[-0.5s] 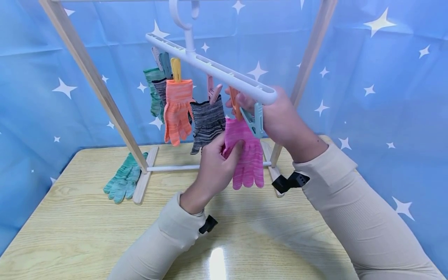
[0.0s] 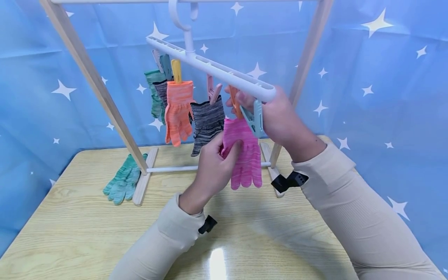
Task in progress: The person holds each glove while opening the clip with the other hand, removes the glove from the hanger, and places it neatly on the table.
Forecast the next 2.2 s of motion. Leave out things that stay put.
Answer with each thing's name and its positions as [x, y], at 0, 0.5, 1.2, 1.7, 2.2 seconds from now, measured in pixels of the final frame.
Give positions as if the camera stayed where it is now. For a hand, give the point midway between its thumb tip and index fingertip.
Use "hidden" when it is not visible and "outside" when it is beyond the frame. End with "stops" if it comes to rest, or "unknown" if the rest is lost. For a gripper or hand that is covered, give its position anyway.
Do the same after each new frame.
pink glove: [244, 152] [243, 155] [238, 152] [235, 152] [235, 152]
right hand: [236, 90] [237, 86] [242, 89] [248, 99] [274, 106]

